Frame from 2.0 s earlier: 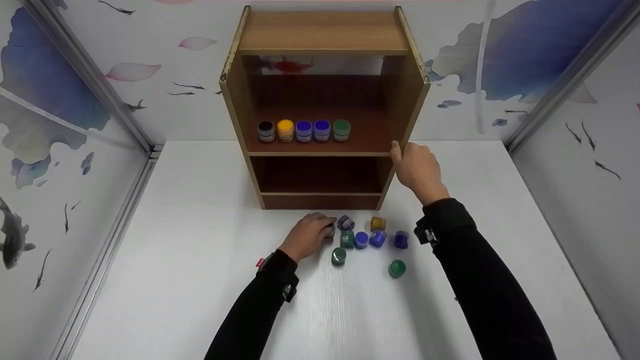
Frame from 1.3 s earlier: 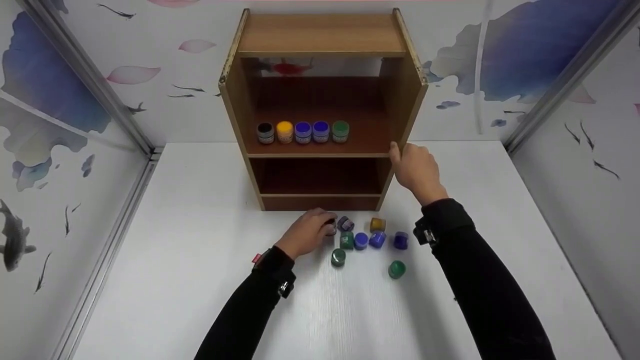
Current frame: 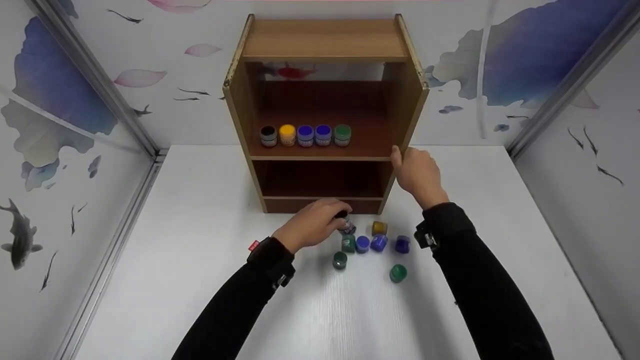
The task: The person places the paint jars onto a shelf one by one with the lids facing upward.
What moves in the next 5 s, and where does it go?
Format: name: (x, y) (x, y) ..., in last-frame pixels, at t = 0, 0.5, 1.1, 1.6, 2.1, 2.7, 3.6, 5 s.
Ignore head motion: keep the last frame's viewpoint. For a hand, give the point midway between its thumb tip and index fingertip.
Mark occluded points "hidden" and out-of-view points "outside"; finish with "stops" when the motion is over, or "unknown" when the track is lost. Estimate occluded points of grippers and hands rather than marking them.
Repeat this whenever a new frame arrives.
black-lidded paint jar: (341, 218) (350, 212) (363, 195) (367, 164) (366, 136) (364, 134) stops
left hand: (353, 217) (362, 212) (375, 195) (379, 165) (378, 137) (374, 133) (373, 123) (343, 245)

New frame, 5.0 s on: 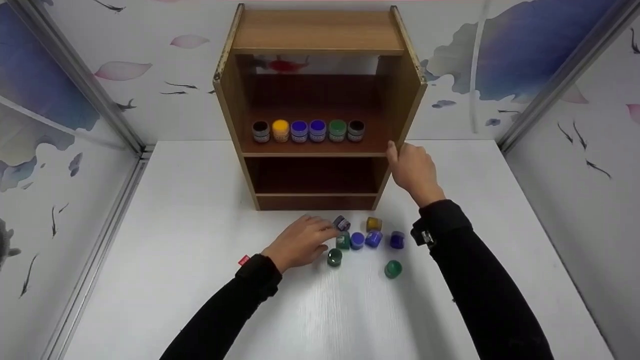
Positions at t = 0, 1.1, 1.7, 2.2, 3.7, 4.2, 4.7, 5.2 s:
green-lidded paint jar: (334, 258) (336, 256) (335, 255) (332, 255) (331, 249) (331, 243) (332, 231) (338, 224)
left hand: (339, 242) (346, 253) (344, 254) (343, 253) (340, 248) (341, 239) (342, 227) (348, 221)

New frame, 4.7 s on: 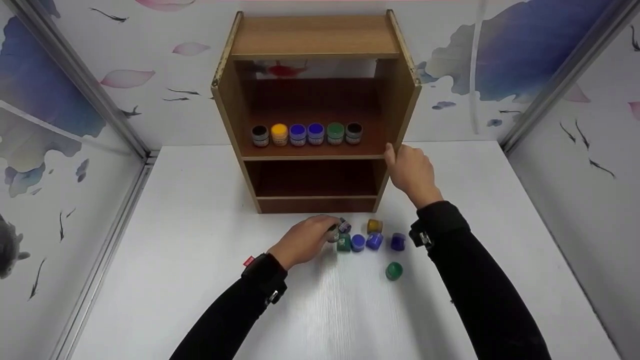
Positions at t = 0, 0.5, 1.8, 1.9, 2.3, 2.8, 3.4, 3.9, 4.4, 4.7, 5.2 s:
green-lidded paint jar: (332, 233) (337, 226) (357, 198) (359, 194) (368, 168) (376, 139) (380, 133) stops
left hand: (342, 229) (347, 223) (367, 199) (369, 195) (378, 167) (386, 138) (389, 130) (387, 129) (379, 130) (364, 150) (333, 187)

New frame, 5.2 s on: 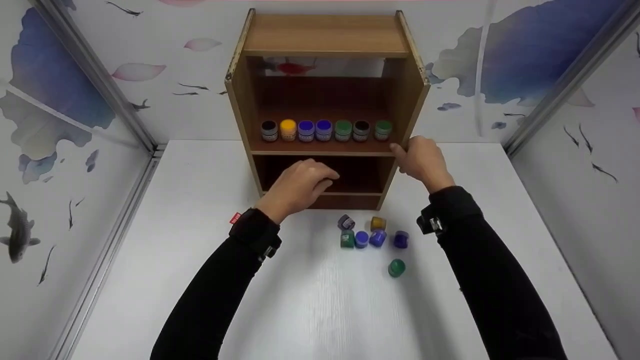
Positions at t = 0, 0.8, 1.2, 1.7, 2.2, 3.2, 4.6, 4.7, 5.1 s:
left hand: (339, 182) (271, 191) (255, 160) (259, 153) stops
right hand: (400, 155) (400, 157) (401, 156) (401, 166) (383, 208) (363, 217) (340, 224) stops

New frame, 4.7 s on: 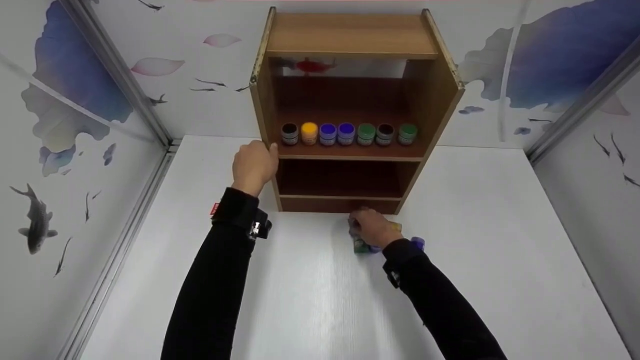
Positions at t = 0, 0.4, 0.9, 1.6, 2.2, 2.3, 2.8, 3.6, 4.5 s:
dark purple paint jar: (355, 226) (356, 225) (357, 224) (353, 223) (349, 219) (346, 219) (335, 212) (314, 196) (295, 184)
right hand: (354, 227) (355, 223) (358, 223) (354, 222) (351, 220) (349, 218) (337, 212) (314, 196) (296, 182)

